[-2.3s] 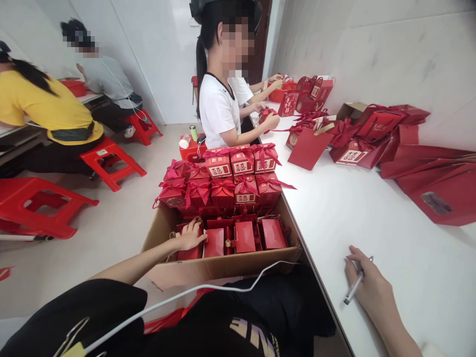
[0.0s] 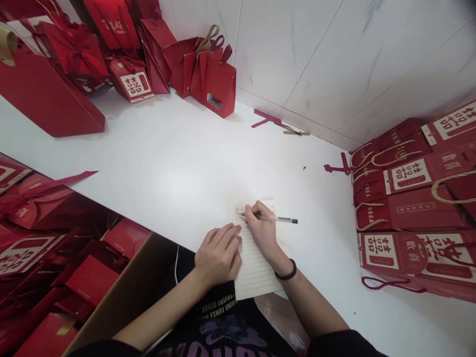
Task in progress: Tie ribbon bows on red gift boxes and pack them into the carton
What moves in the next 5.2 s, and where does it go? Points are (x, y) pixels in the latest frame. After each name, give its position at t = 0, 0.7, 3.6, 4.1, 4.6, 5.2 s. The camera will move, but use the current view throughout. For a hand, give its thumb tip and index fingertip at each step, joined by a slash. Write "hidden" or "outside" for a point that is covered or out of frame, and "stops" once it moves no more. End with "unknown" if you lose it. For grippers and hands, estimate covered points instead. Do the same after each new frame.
lined notepad: (255, 253) (253, 253) hidden hidden (243, 287) (243, 287)
plain red gift box with gold loop handle: (46, 95) (46, 95) hidden (37, 111) (103, 151) (166, 207)
left hand: (236, 249)/(242, 241) (238, 248)/(240, 236) outside/(26, 134) outside (66, 127)/(81, 129) (150, 181)/(157, 180)

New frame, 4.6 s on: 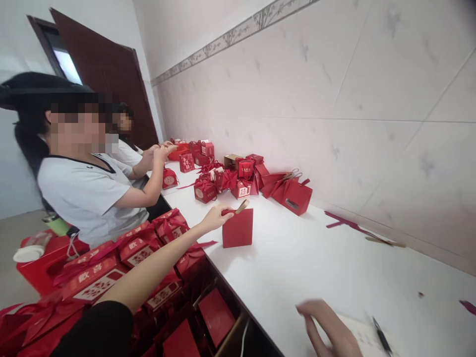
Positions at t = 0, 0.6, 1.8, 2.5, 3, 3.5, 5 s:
plain red gift box with gold loop handle: (238, 227) (289, 289) (312, 301) (316, 303) (315, 303) (315, 303) (309, 307)
left hand: (233, 214)/(235, 214) (285, 258)/(284, 258) (298, 265)/(303, 268) (298, 272)/(316, 270) (297, 273)/(316, 271) (299, 271)/(314, 271) (303, 276)/(317, 277)
right hand: (306, 317)/(295, 310) (297, 254)/(296, 261) (309, 257)/(303, 259) (312, 272)/(304, 267) (313, 275)/(304, 268) (314, 278)/(304, 269) (311, 277)/(313, 282)

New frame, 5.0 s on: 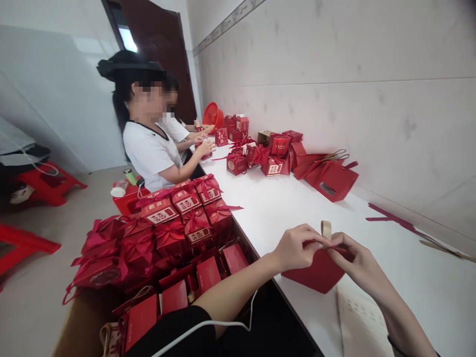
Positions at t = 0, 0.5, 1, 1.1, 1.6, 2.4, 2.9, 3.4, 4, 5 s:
plain red gift box with gold loop handle: (318, 268) (318, 270) (309, 261) (308, 260) (308, 288) (262, 347) (261, 347) (237, 316) (187, 340) (162, 280)
left hand: (319, 244)/(333, 247) (320, 246)/(336, 246) (306, 260)/(303, 223) (294, 270)/(295, 234) (283, 298)/(278, 262) (234, 348)/(245, 304) outside/(245, 299) (206, 330)/(224, 302) outside/(173, 337) (142, 285)/(161, 284)
right hand: (327, 246)/(328, 251) (330, 252)/(335, 252) (326, 246)/(328, 249) (327, 246)/(325, 247) (348, 258)/(335, 255) (295, 311)/(278, 293) (295, 316)/(273, 286) (282, 283)/(278, 263) (289, 289)/(276, 263) (291, 287)/(282, 266)

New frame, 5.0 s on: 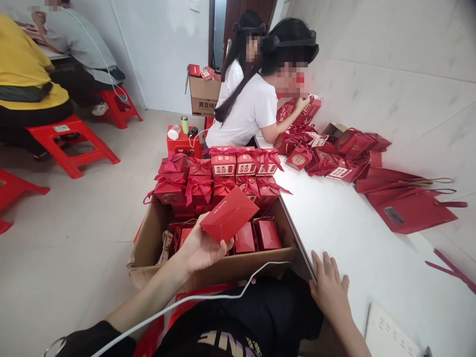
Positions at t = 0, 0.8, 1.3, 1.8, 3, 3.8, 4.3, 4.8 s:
lined notepad: (394, 337) (394, 337) (394, 337) (394, 337) (394, 337) outside outside outside
plain red gift box with gold loop handle: (229, 216) (251, 217) (260, 210) (282, 208) (272, 214) stops
left hand: (215, 213)/(227, 219) (237, 210)/(247, 216) (253, 216)/(252, 213) (275, 205)/(282, 204) (295, 250)/(288, 245) outside outside outside
right hand: (319, 274)/(314, 255) (319, 277)/(311, 251) (320, 278)/(311, 250) (319, 279)/(309, 249) (436, 354)/(430, 351) outside (452, 341)/outside (459, 348)/outside

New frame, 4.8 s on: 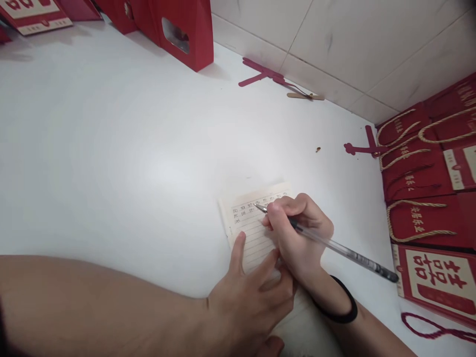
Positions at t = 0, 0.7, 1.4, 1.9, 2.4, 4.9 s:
black and clear pen: (324, 242) (310, 223) (317, 225) (348, 209) (349, 265) hidden
lined notepad: (266, 258) (264, 251) (263, 249) (273, 250) (262, 254) (262, 254)
left hand: (291, 342)/(298, 290) (282, 304)/(295, 294) (280, 298)/(293, 294) (281, 285)/(293, 281) (255, 251)/(260, 249) outside
right hand: (268, 202)/(283, 222) (258, 208)/(272, 228) (261, 207)/(278, 227) (312, 175)/(305, 189) (276, 180)/(272, 192) unknown

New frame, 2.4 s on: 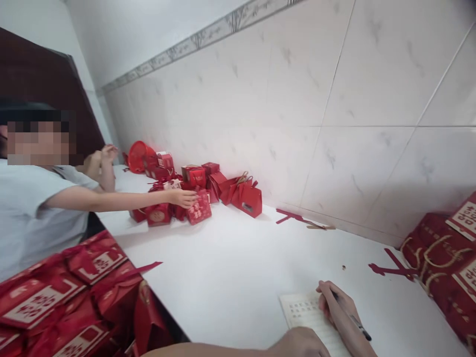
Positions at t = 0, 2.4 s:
black and clear pen: (347, 311) (374, 327)
left hand: outside (221, 264)/(221, 269)
right hand: (315, 279)/(318, 293) (241, 264)/(243, 249)

